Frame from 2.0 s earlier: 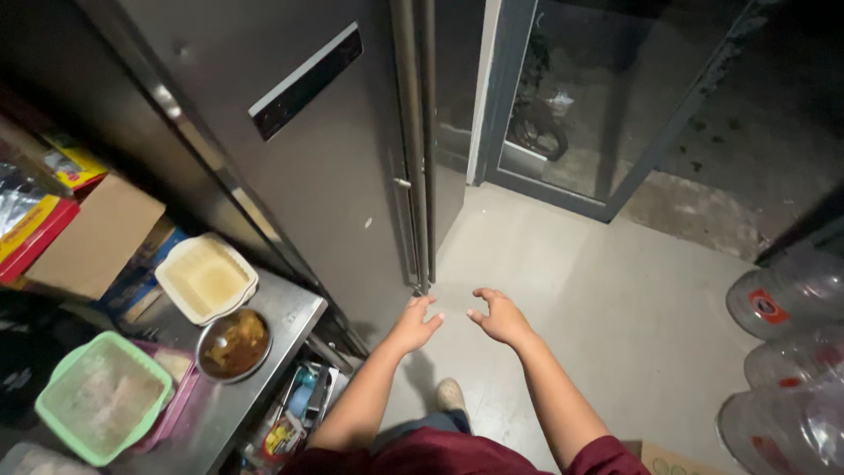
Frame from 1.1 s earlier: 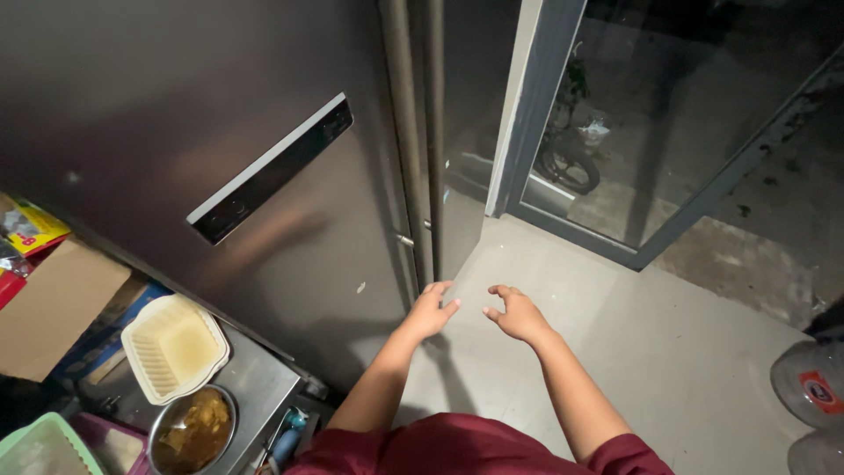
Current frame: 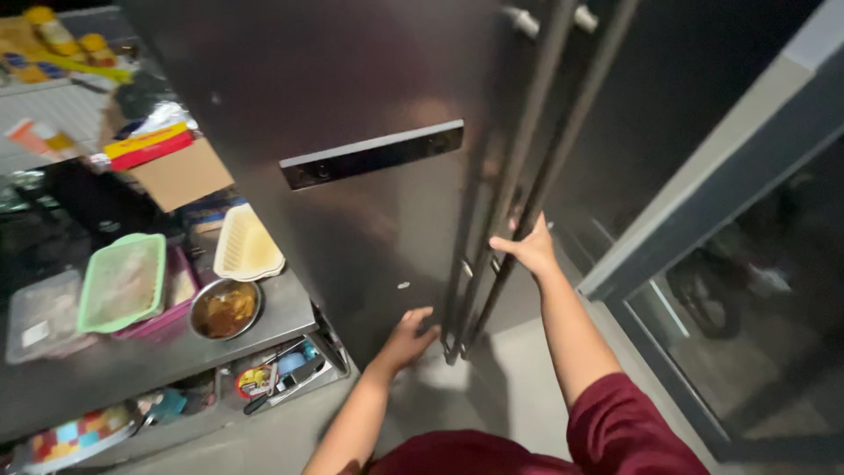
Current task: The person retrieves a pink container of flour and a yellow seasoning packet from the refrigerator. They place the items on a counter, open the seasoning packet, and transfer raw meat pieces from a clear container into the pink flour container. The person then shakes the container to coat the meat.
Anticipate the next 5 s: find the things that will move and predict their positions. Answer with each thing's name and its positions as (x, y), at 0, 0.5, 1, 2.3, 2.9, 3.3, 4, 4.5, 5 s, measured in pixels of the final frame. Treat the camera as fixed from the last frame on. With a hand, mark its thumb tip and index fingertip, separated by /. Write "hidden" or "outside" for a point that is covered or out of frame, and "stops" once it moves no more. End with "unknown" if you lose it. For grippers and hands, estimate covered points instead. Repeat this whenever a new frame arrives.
right stainless refrigerator door: (613, 152) (603, 187) (708, 262) (775, 219) stops
pink flour container: hidden hidden hidden (580, 68) (580, 68) (576, 82) (570, 150) (581, 180) (596, 229)
translucent container lid: hidden hidden hidden (597, 56) hidden hidden (592, 124) (608, 149) (628, 204)
left hand: (437, 332)/(430, 311) (451, 346)/(443, 327) (529, 356)/(525, 335) (548, 225)/(541, 214) (526, 214)/(515, 203) (518, 225)/(511, 219) (535, 164)/(547, 160) (556, 190)/(561, 200) (571, 227)/(578, 244)
right hand: (493, 243)/(517, 213) (537, 255)/(563, 255) (591, 345)/(604, 323) (606, 244)/(613, 220) (566, 92)/(563, 97) (566, 71)/(562, 71) (583, 190)/(570, 195) (586, 215)/(590, 200) (607, 258)/(608, 247)

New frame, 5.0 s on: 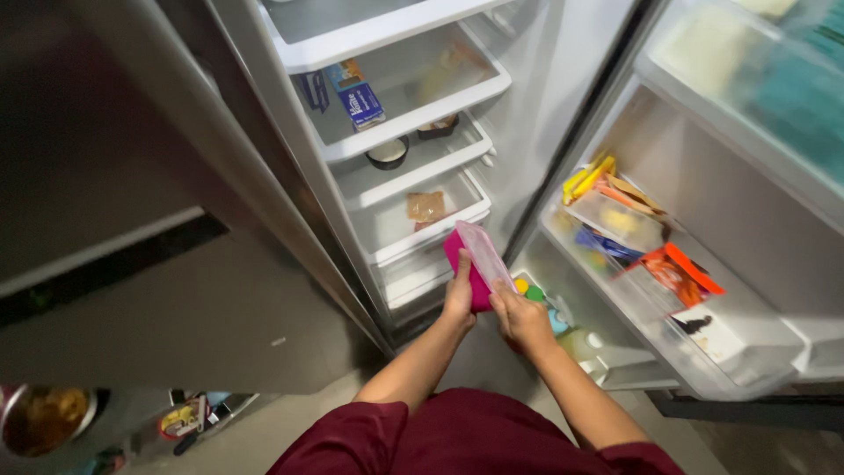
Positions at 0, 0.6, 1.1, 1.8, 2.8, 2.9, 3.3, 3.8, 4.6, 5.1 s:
pink flour container: (472, 270) (512, 339) (514, 317) (505, 296) (504, 290) (507, 288) (500, 281) (520, 331) (490, 303) (475, 284)
translucent container lid: (487, 260) (537, 345) (541, 322) (524, 296) (520, 285) (525, 283) (513, 291) (543, 355) (571, 347) (552, 327)
left hand: (460, 254)/(479, 263) (493, 316)/(505, 315) (490, 297)/(509, 289) (481, 273)/(507, 263) (504, 280)/(521, 277) (499, 283)/(517, 274) (495, 289)/(510, 265) (524, 331)/(540, 319) (458, 300)/(492, 284) (442, 284)/(478, 261)
right hand: (494, 298)/(496, 283) (544, 355)/(536, 349) (538, 336)/(539, 316) (541, 310)/(551, 319) (540, 316)/(544, 314) (540, 313)/(549, 316) (533, 332)/(538, 305) (542, 264)/(545, 269) (628, 278)/(621, 290) (557, 324)/(583, 354)

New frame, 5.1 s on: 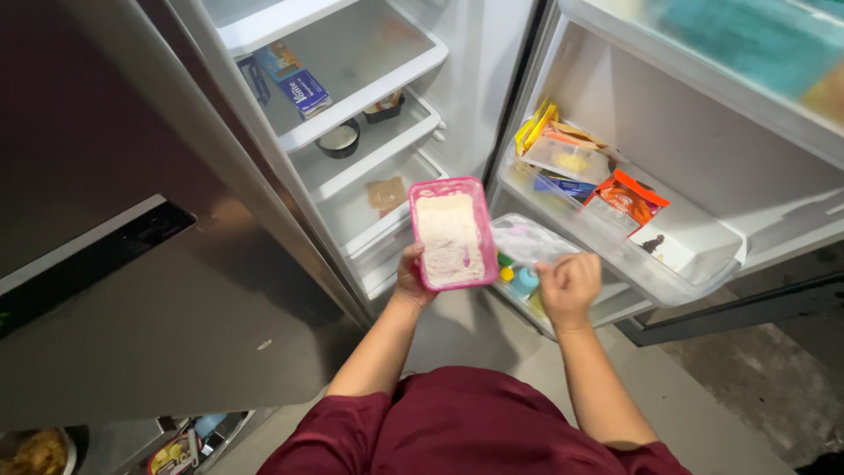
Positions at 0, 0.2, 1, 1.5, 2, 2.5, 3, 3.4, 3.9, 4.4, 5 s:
pink flour container: (452, 235) (472, 240) (491, 252) (503, 257) (495, 262) (502, 260) (490, 244) (494, 221) (476, 217) (486, 207) (489, 195)
translucent container lid: (531, 243) (539, 246) (496, 313) (499, 322) (497, 320) (498, 320) (499, 306) (515, 281) (498, 273) (505, 265) (504, 253)
left hand: (419, 245)/(449, 221) (433, 248)/(469, 225) (465, 263)/(473, 232) (474, 261)/(482, 250) (469, 259)/(479, 245) (479, 245)/(487, 241) (465, 225)/(480, 233) (467, 202)/(484, 211) (447, 200)/(463, 207) (457, 188)/(471, 198) (461, 175)/(473, 186)
right hand: (534, 258)/(561, 280) (510, 273)/(535, 279) (486, 276)/(476, 260) (484, 270)/(475, 250) (497, 262)/(497, 240) (498, 245)/(489, 224) (508, 251)/(499, 243) (554, 183)/(556, 177) (550, 130)/(529, 125) (571, 113)/(563, 108) (534, 112)/(531, 119)

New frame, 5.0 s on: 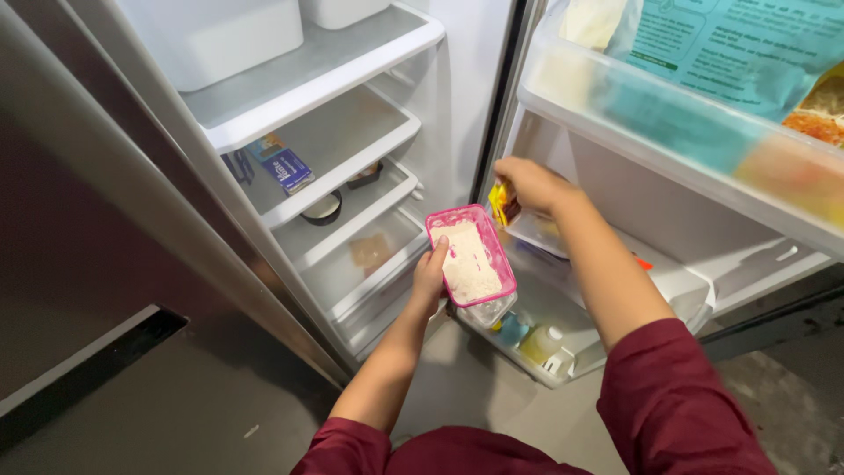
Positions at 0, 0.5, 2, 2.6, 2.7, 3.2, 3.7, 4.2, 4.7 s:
right stainless refrigerator door: (646, 211) (646, 211) (656, 325) outside outside hidden hidden hidden hidden
pink flour container: (471, 256) (462, 261) (438, 461) outside outside outside outside outside outside
translucent container lid: (491, 311) (486, 315) outside outside outside outside outside outside hidden
yellow seasoning packet: (502, 202) (518, 170) (524, 448) outside outside outside outside outside outside
left hand: (443, 240)/(455, 247) (434, 246)/(446, 253) (402, 458)/(416, 448) outside outside outside outside outside outside
right hand: (505, 180)/(503, 186) (543, 161)/(539, 151) (540, 427)/(549, 417) outside outside outside outside outside outside

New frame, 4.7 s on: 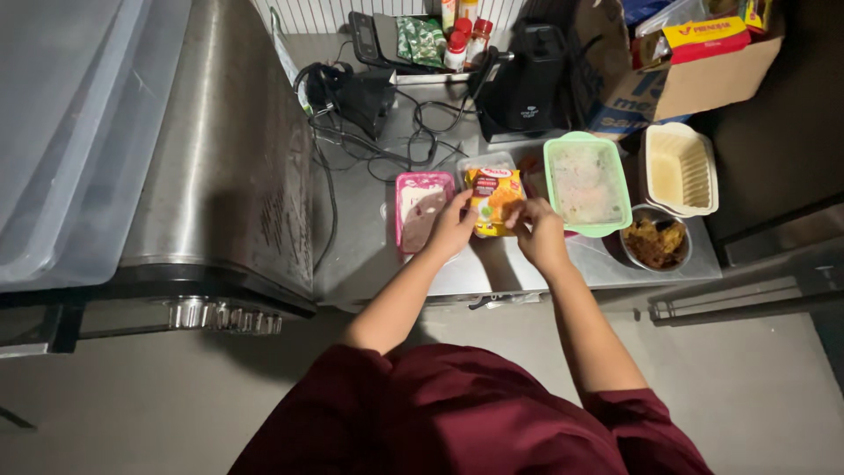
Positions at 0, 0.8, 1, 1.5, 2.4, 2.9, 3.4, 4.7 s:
yellow seasoning packet: (493, 201) (477, 276) (460, 285) (458, 288) (452, 285) (446, 293) (459, 286) (458, 284)
yellow seasoning packet: hidden (549, 229) (501, 274) (515, 290) (497, 286) (504, 294) (504, 279) (524, 276)
left hand: (477, 210)/(473, 194) (493, 241)/(494, 236) (505, 264)/(509, 256) (497, 266)/(495, 262) (486, 250)/(489, 251) (483, 261)/(480, 261) (481, 261)/(478, 261) (486, 278)/(479, 267)
right hand: (514, 225)/(515, 215) (581, 220)/(586, 221) (524, 278)/(525, 230) (503, 272)/(504, 276) (493, 253)/(496, 252) (492, 289)/(484, 279) (488, 263)/(488, 264) (500, 290)/(503, 273)

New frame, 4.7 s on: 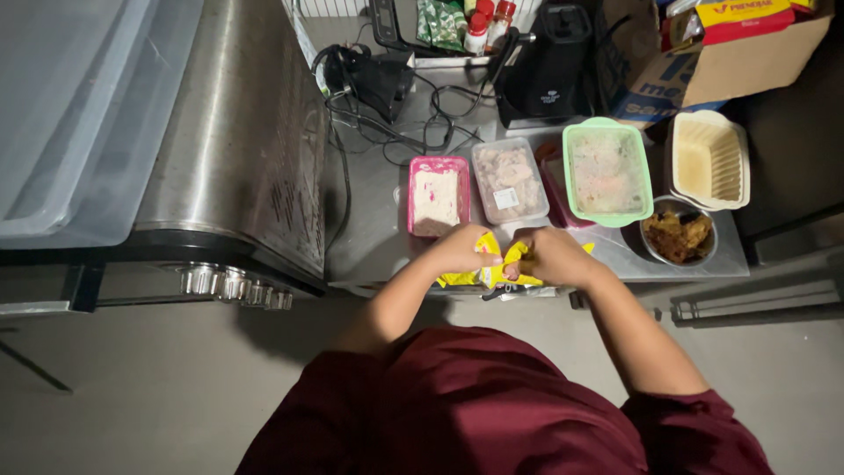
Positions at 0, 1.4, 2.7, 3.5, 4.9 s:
yellow seasoning packet: (467, 268) (452, 224) (762, 298) outside outside
yellow seasoning packet: (534, 263) (534, 245) (552, 247) hidden hidden
left hand: (496, 263)/(489, 252) (436, 191)/(440, 187) (727, 297)/(721, 285) outside outside
right hand: (508, 275)/(512, 258) (557, 234)/(565, 230) (774, 319)/(754, 304) outside outside

